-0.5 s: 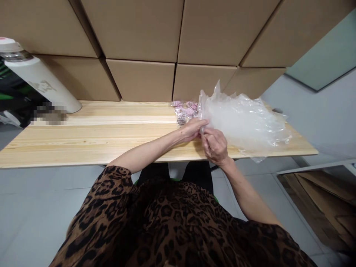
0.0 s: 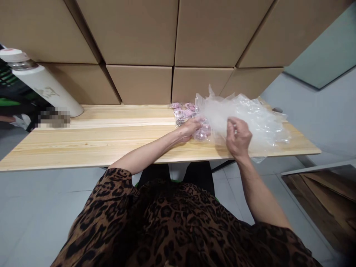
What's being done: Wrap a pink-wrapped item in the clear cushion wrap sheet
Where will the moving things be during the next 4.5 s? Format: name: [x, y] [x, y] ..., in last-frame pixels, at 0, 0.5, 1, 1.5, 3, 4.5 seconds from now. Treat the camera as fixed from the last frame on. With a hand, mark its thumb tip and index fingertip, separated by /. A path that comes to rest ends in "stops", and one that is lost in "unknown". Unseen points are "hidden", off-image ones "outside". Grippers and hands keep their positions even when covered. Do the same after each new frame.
clear cushion wrap sheet: [220, 115] [182, 105] [130, 133] [137, 131] [134, 130] [134, 130]
stack of clear plastic sheets: [253, 125] [253, 125] [253, 125] [241, 117] [245, 123] [245, 123]
left hand: [204, 126]/[208, 119] [153, 92]/[164, 104] [112, 139]/[105, 127] [106, 141]/[99, 128] [165, 158]/[165, 144] [169, 155]/[170, 144]
right hand: [229, 123]/[224, 118] [181, 140]/[166, 136] [167, 141]/[163, 130] [238, 111]/[236, 108] unknown

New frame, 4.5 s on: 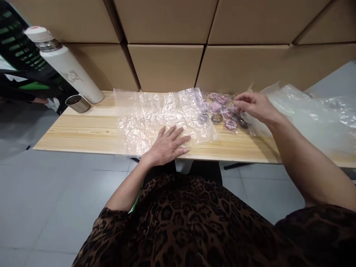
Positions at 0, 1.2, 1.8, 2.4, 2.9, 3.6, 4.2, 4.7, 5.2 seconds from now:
clear cushion wrap sheet: [162, 120] [162, 120] [162, 120] [162, 120] [162, 120] [162, 120] [162, 120] [158, 128] [197, 125]
small bunch of pink-wrapped items: [231, 123] [231, 123] [223, 134] [224, 131] [222, 135] [219, 128] [208, 121] [161, 112] [198, 119]
left hand: [189, 151]/[190, 138] [227, 153]/[230, 139] [222, 132]/[220, 130] [212, 126]/[212, 124] [224, 134]/[219, 128] [219, 131]/[213, 124] [201, 135]/[193, 129] [121, 122]/[108, 114] [161, 120]/[163, 108]
right hand: [232, 103]/[232, 104] [244, 115]/[239, 114] [231, 126]/[230, 121] [231, 133]/[233, 131] [225, 143]/[235, 143] [219, 135]/[216, 129] [202, 131]/[201, 127] [148, 112]/[156, 115] [190, 117]/[195, 119]

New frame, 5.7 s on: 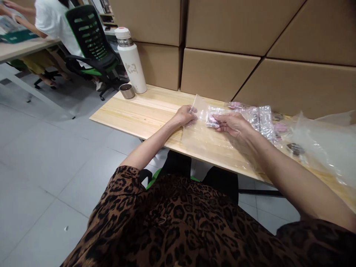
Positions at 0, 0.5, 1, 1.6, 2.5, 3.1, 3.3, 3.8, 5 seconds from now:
clear cushion wrap sheet: [228, 132] [238, 135] [241, 136] [241, 134] [237, 134] [240, 133] [241, 133] [240, 131] [221, 106]
small bunch of pink-wrapped items: [214, 119] [213, 120] [217, 121] [219, 117] [225, 121] [216, 124] [217, 122] [231, 117] [208, 106]
left hand: [195, 119]/[197, 113] [202, 104]/[203, 112] [212, 116]/[208, 113] [214, 104]/[226, 109] [224, 110]/[226, 112] [220, 110]/[220, 112] [213, 102]/[223, 110] [226, 113]/[230, 111] [205, 98]/[204, 93]
right hand: [209, 117]/[214, 116] [207, 116]/[219, 115] [211, 117]/[222, 115] [216, 113]/[228, 115] [224, 107]/[224, 112] [210, 136]/[214, 110] [211, 135]/[216, 111] [223, 128]/[227, 105] [257, 133]/[251, 124]

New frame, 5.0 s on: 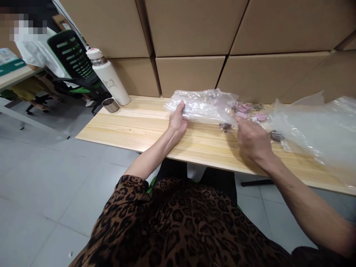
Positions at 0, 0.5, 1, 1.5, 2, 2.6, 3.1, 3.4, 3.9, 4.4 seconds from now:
clear cushion wrap sheet: [203, 106] [214, 107] [213, 114] [214, 117] [213, 121] [208, 118] [211, 128] [201, 120] [189, 99] [217, 120]
small bunch of pink-wrapped items: [188, 109] [190, 111] [190, 109] [197, 113] [201, 113] [198, 113] [207, 117] [198, 116] [185, 94] [215, 118]
left hand: [184, 101]/[182, 97] [185, 102]/[185, 97] [186, 100]/[184, 94] [195, 100]/[195, 97] [204, 106]/[201, 104] [185, 100]/[201, 101] [203, 107]/[202, 104] [194, 102]/[191, 101] [186, 91]/[184, 87] [220, 120]/[214, 115]
right hand: [237, 128]/[231, 119] [214, 132]/[214, 133] [228, 127]/[237, 133] [220, 135]/[225, 136] [217, 129]/[220, 126] [203, 130]/[200, 106] [205, 126]/[199, 109] [208, 132]/[208, 125] [227, 125]/[207, 138] [210, 118]/[205, 114]

